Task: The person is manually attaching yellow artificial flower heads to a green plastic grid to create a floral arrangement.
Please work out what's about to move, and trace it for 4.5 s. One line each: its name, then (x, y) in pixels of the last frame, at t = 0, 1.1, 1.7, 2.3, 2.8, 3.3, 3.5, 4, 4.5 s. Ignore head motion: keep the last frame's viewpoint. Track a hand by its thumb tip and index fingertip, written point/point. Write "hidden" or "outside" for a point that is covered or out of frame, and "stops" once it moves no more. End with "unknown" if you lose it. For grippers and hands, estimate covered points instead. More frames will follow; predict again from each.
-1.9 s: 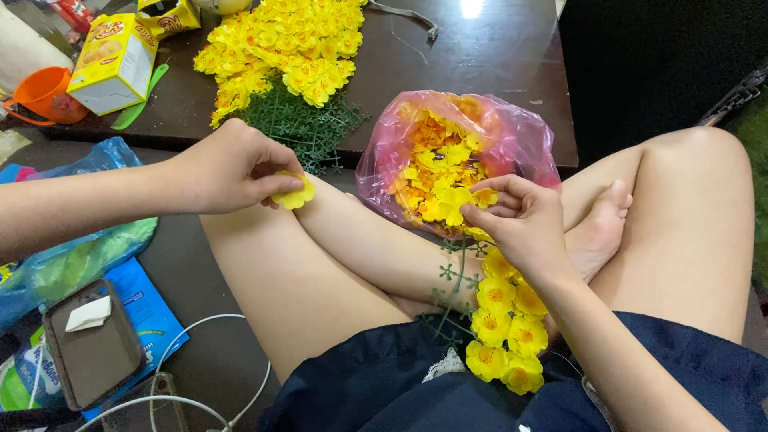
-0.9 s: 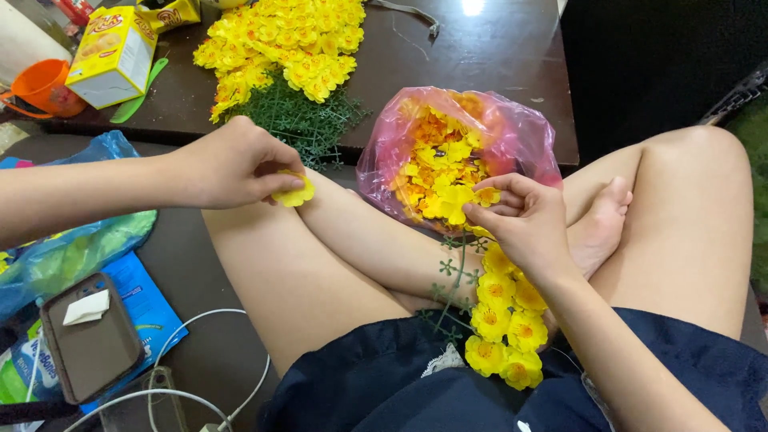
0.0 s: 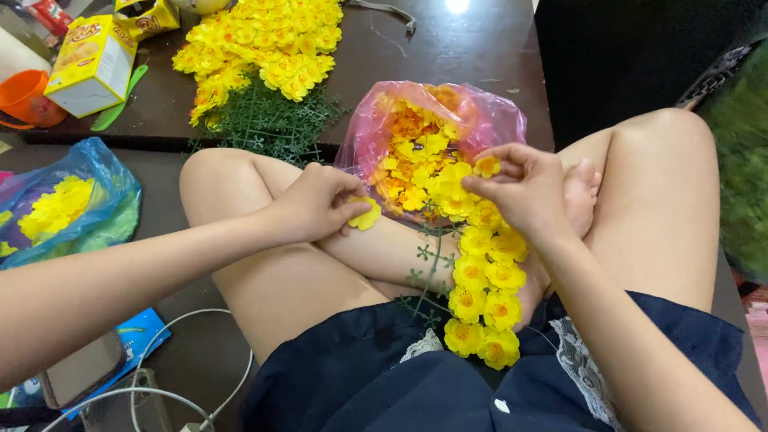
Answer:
large yellow flower petal layer: (364, 214) (445, 185) (463, 175) (470, 177) (477, 174) (516, 163) (521, 161) (522, 162) (511, 165)
small orange-yellow flower center: (486, 167) (458, 183) hidden hidden hidden hidden hidden hidden hidden
left hand: (363, 210)/(362, 212) (434, 179)/(435, 176) (456, 165)/(458, 162) (459, 171)/(465, 164) (454, 178)/(469, 165) (403, 163)/(411, 162) (425, 195)/(432, 176) (420, 170)/(425, 162) (418, 173)/(418, 159)
right hand: (469, 186)/(481, 158) (453, 190)/(457, 175) (469, 179)/(472, 173) (476, 173)/(479, 172) (467, 177)/(493, 152) (523, 165)/(520, 145) (523, 167)/(520, 145) (517, 165)/(515, 150) (509, 168)/(508, 152)

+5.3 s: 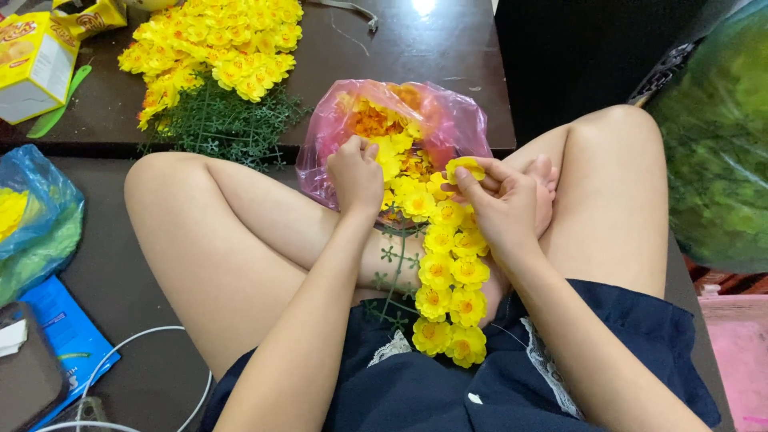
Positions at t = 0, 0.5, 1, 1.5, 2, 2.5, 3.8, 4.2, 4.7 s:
large yellow flower petal layer: (464, 169) (461, 170) (455, 168) (434, 182) (431, 192) (440, 178) stops
left hand: (373, 146)/(374, 149) (371, 123)/(366, 126) (400, 163)/(399, 157) (409, 189)/(411, 158) (421, 168)/(416, 160) (432, 178)/(434, 158) (432, 175)/(434, 167) (433, 174)/(434, 169) (435, 175)/(439, 169)
right hand: (462, 169)/(464, 155) (456, 171)/(460, 157) (454, 179)/(462, 152) (430, 196)/(440, 167) (441, 196)/(443, 185) (442, 191)/(444, 178) (439, 179)/(451, 164) (442, 181)/(454, 167) (436, 184)/(454, 174)

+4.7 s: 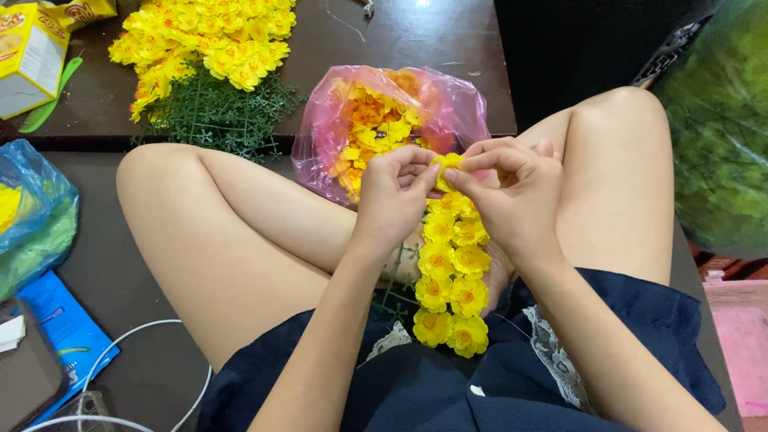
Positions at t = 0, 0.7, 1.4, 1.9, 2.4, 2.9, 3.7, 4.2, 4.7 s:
large yellow flower petal layer: (448, 168) (458, 159) (437, 173) (436, 170) (435, 173) (436, 173) (449, 164) (442, 176) (389, 223)
left hand: (436, 165)/(441, 159) (382, 157)/(385, 169) (423, 164)/(417, 154) (425, 160)/(430, 147) (427, 164)/(434, 154) (429, 168)/(437, 160) (442, 165)/(446, 155) (434, 176)/(435, 168) (368, 131)/(372, 125)
right hand: (438, 174)/(457, 164) (455, 160)/(459, 145) (437, 191)/(447, 161) (447, 181)/(449, 168) (445, 183)/(446, 173) (443, 183)/(445, 181) (457, 170)/(456, 168) (442, 182)/(456, 171) (393, 223)/(394, 212)

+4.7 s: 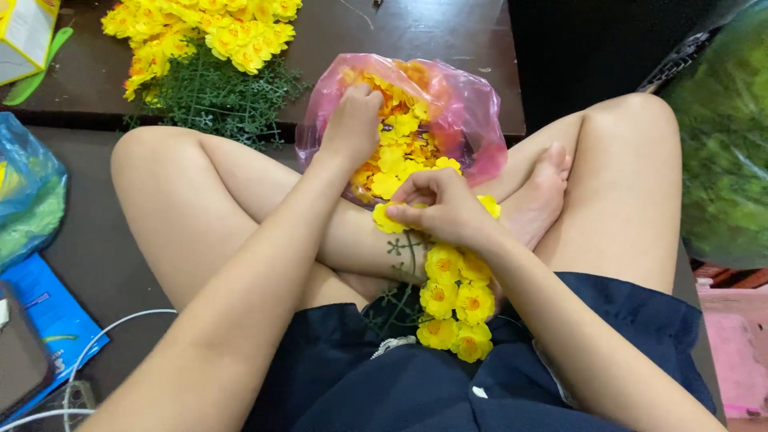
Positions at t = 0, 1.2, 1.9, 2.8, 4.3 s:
large yellow flower petal layer: (390, 217) (395, 212) (397, 202) stops
small orange-yellow flower center: hidden hidden (419, 146) (384, 117) (425, 140)
left hand: (371, 120)/(376, 114) (365, 118)/(363, 102) (425, 161)/(434, 142) (391, 123)/(375, 111) (426, 153)/(418, 137)
right hand: (394, 218)/(395, 206) (395, 207)/(398, 197) (432, 156)/(438, 139) (439, 158)/(440, 159) (438, 138)/(438, 136)

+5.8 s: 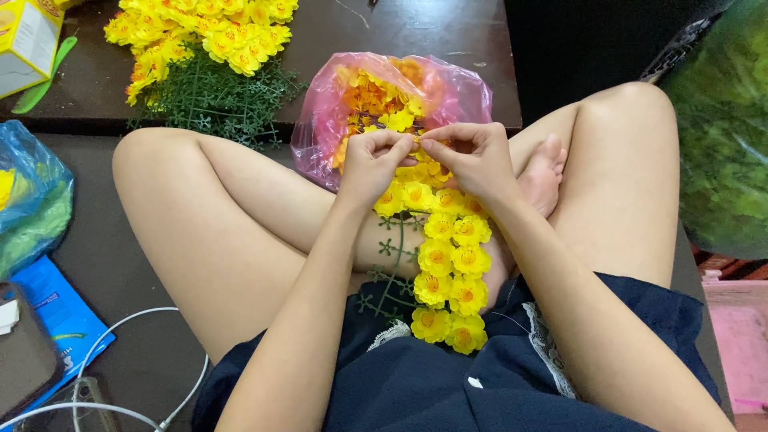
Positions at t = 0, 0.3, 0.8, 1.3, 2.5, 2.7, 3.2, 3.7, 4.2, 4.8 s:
small orange-yellow flower center: (415, 140) (418, 141) hidden hidden (409, 151) (409, 152) (410, 149) (415, 145) (428, 136) (476, 119)
left hand: (411, 138)/(416, 139) (417, 146)/(421, 150) (410, 139)/(416, 140) (438, 159)/(432, 123) (402, 142)/(402, 136) (404, 138)/(406, 135) (407, 141)/(413, 138) (407, 145)/(415, 143) (359, 121)/(367, 116) (418, 174)/(423, 156)
right hand: (426, 144)/(425, 136) (423, 146)/(426, 144) (445, 117)/(442, 128) (433, 135)/(434, 145) (418, 156)/(424, 144) (410, 160)/(419, 149) (410, 157)/(421, 149) (413, 157)/(423, 150) (435, 126)/(437, 116) (465, 115)/(468, 106)

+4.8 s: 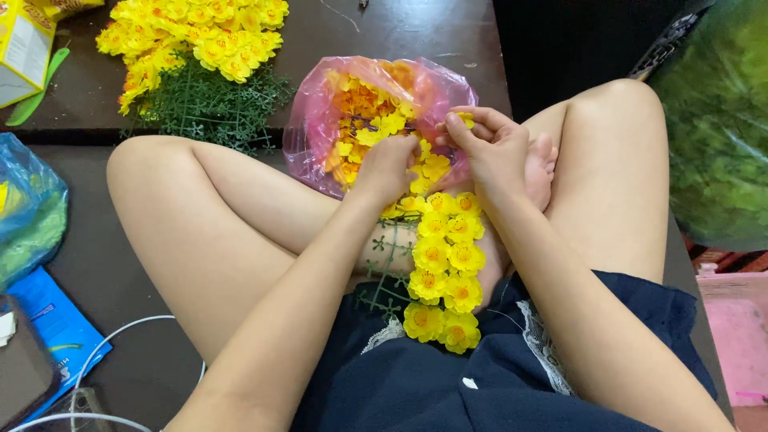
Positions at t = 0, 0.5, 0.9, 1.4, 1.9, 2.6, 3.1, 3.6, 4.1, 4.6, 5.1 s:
small orange-yellow flower center: (464, 120) (436, 128) (446, 138) (441, 131) (427, 136) (400, 152) (402, 146) (407, 143) hidden hidden hidden
yellow flower petal layer: hidden (404, 144) (386, 135) (410, 144) (389, 147) (396, 154) (399, 148) (405, 145) (413, 144) (460, 118) (427, 133)
yellow flower petal layer: hidden hidden hidden hidden hidden hidden hidden hidden hidden (419, 172) (394, 130)
left hand: (411, 176)/(415, 158) (392, 142)/(400, 138) (381, 136)/(378, 135) (399, 142)/(406, 149) (374, 148)/(367, 145) (394, 142)/(385, 136) (397, 141)/(393, 132) (403, 148)/(407, 136) (402, 147)/(410, 134) (414, 195)/(418, 165) (390, 136)/(378, 128)
right hand: (453, 117)/(456, 108) (413, 140)/(432, 120) (431, 158)/(442, 133) (420, 152)/(437, 125) (414, 142)/(417, 127) (401, 161)/(399, 149) (404, 160)/(404, 147) (409, 155)/(410, 146) (408, 146)/(431, 123) (461, 122)/(459, 105) (424, 138)/(419, 122)

